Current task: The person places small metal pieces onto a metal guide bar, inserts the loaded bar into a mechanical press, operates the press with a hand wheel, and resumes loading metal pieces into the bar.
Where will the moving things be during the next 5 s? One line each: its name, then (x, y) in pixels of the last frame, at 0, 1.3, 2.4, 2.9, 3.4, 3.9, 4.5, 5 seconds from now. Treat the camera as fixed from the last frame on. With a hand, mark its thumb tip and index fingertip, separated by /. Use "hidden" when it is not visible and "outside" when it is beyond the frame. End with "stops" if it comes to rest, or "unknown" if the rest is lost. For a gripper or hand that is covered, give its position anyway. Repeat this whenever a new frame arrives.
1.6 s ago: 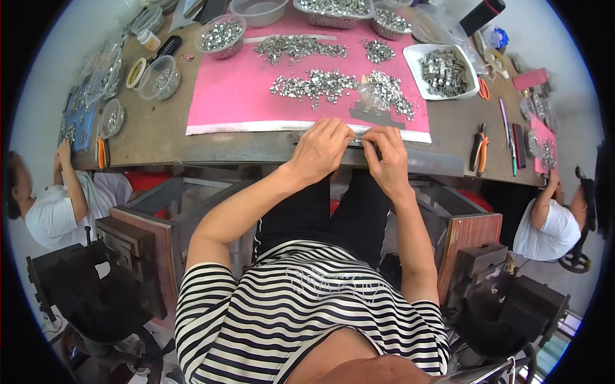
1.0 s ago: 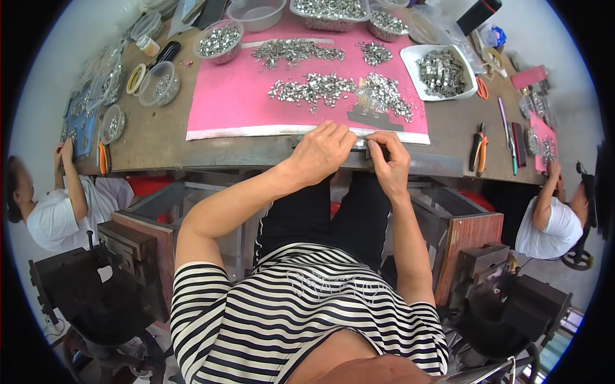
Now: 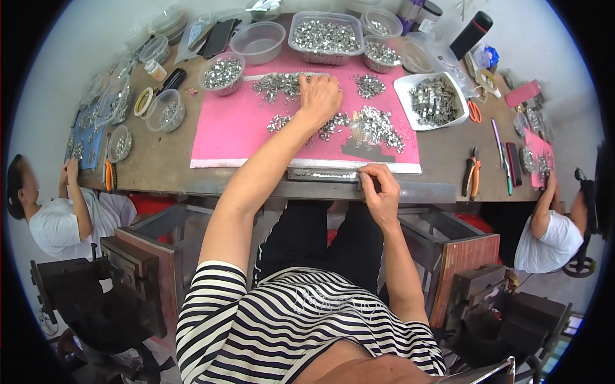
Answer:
silver metal link strip: (332, 176) (337, 176) (349, 176) (337, 177) (335, 176) (335, 176) (346, 176) (346, 176)
left hand: (339, 90)/(332, 87) (337, 154)/(336, 151) (339, 174)/(338, 171) (355, 144)/(354, 141) (351, 146)/(349, 146) (340, 149)/(348, 140) (341, 157)/(342, 150) (339, 171)/(343, 162)
right hand: (364, 174)/(364, 170) (356, 174)/(359, 172) (369, 172)/(368, 167) (367, 173)/(366, 167) (367, 174)/(366, 168) (370, 171)/(369, 166) (355, 148)/(362, 148) (365, 158)/(367, 156)

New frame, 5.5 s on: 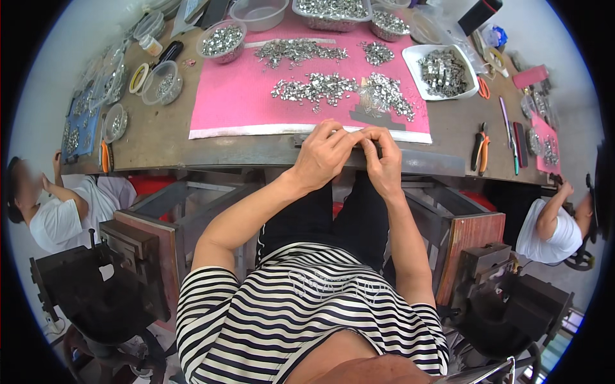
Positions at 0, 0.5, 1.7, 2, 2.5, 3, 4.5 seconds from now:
metal guide bar: (340, 143) (342, 143) (327, 141) (327, 141) (333, 145) (333, 144) (329, 141)
silver metal link strip: (351, 142) (347, 142) (332, 140) stops
left hand: (348, 148)/(360, 135) (344, 145)/(347, 134) (311, 119)/(309, 117) (314, 119)/(313, 115) (327, 139)/(326, 136) (330, 141)/(328, 137) (321, 115)/(319, 109)
right hand: (362, 139)/(364, 138) (358, 141)/(361, 138) (339, 105)/(343, 104) (350, 120)/(351, 115) (343, 138)/(345, 135) (341, 139)/(344, 136) (333, 116)/(335, 112)

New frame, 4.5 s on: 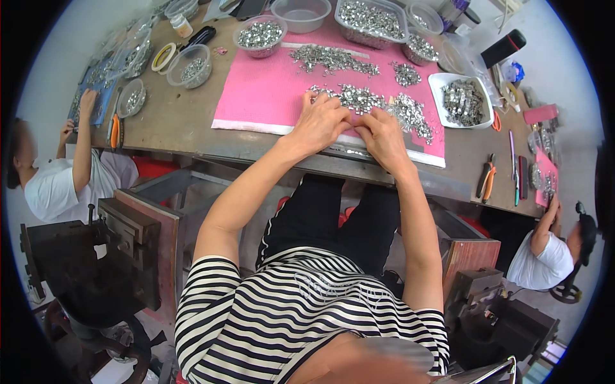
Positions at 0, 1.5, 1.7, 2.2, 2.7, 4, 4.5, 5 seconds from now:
metal guide bar: (350, 152) (344, 152) (344, 152) (361, 156) (370, 158) (356, 154) (459, 234) (472, 290)
silver metal link strip: (354, 152) (349, 151) (352, 152) (370, 155) hidden (364, 154) (462, 240) (474, 291)
left hand: (346, 126)/(345, 120) (332, 125)/(333, 123) (340, 131)/(340, 129) (360, 152)/(358, 147) (360, 158)/(359, 151) (332, 159)/(330, 135) (450, 217)/(462, 208) (487, 280)/(492, 282)
right hand: (357, 128)/(360, 125) (370, 153)/(373, 151) (370, 154)/(372, 152) (382, 144)/(380, 139) (356, 118)/(353, 113) (389, 177)/(394, 153) (454, 269)/(471, 261) (454, 291)/(459, 306)

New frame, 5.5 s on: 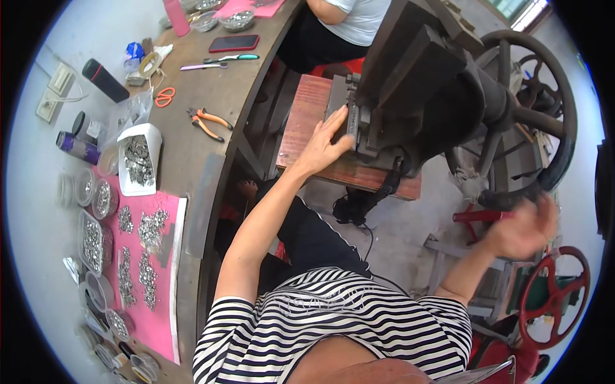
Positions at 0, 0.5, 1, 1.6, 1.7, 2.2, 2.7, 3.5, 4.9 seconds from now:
metal guide bar: (353, 125) (353, 123) (357, 121) (363, 119) (356, 118) (353, 117) (352, 120) (220, 214) (187, 268)
black press hand wheel: (509, 117) (505, 117) (504, 115) (512, 122) (504, 116) (509, 118) (512, 119) (409, 209) (409, 209)
silver metal link strip: (353, 123) hidden hidden hidden hidden hidden hidden (214, 223) hidden
left hand: (350, 137)/(342, 108) (360, 161)/(346, 113) unknown
right hand: (512, 195)/(531, 188) (538, 160)/(541, 162) (562, 107)/(559, 115) (555, 93)/(555, 103) (557, 92)/(556, 100) (557, 115)/(559, 110) (555, 88)/(557, 70) (237, 197)/(215, 193) (193, 251)/(176, 243)

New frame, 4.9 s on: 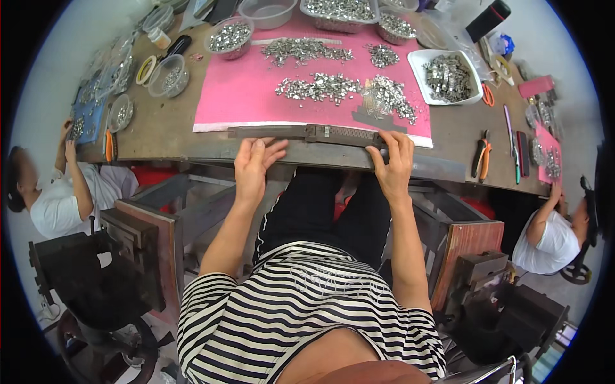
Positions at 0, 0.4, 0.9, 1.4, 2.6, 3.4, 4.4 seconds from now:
metal guide bar: (338, 135) (342, 136) (345, 138) (321, 136) stops
left hand: (259, 139)/(268, 132) (332, 149)/(328, 124) (335, 147)/(330, 117) (389, 134)/(397, 117) (390, 120)/(390, 117) (394, 123)/(389, 117) (384, 118)/(387, 116)
right hand: (370, 148)/(382, 132) (374, 144)/(382, 131) (440, 100)/(441, 90) (404, 140)/(403, 124) (402, 130)/(402, 124) (409, 134)/(409, 128) (414, 136)/(416, 135)

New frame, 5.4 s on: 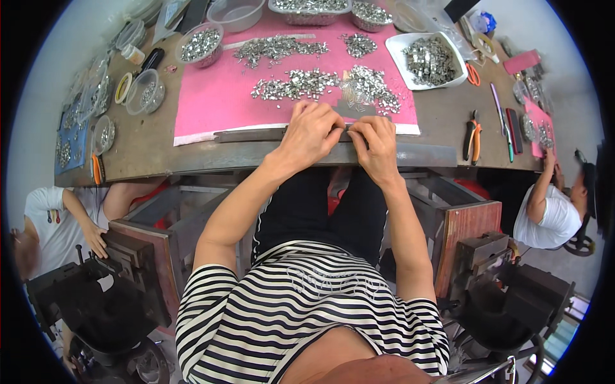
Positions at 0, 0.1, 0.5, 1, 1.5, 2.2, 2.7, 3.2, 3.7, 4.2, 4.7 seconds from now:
metal guide bar: (317, 134) (317, 135) (328, 135) (330, 133) (324, 132) (317, 133) (314, 135) (318, 136) (325, 133) stops
left hand: (338, 130)/(337, 126) (338, 131)/(339, 126) (342, 132)/(344, 125) (327, 138)/(318, 118) (303, 145)/(294, 124) (306, 145)/(297, 124) (278, 107)/(278, 105) (277, 112)/(276, 111) (306, 133)/(304, 129) (300, 132)/(300, 118) (317, 136)/(292, 99)
right hand: (351, 133)/(355, 128) (351, 133)/(355, 128) (372, 132)/(371, 126) (394, 115)/(393, 111) (388, 115)/(390, 113) (342, 138)/(338, 127) (350, 133)/(346, 124) (388, 75)/(387, 73) (391, 73)/(390, 72) (355, 134)/(353, 127) (358, 144)/(352, 129)

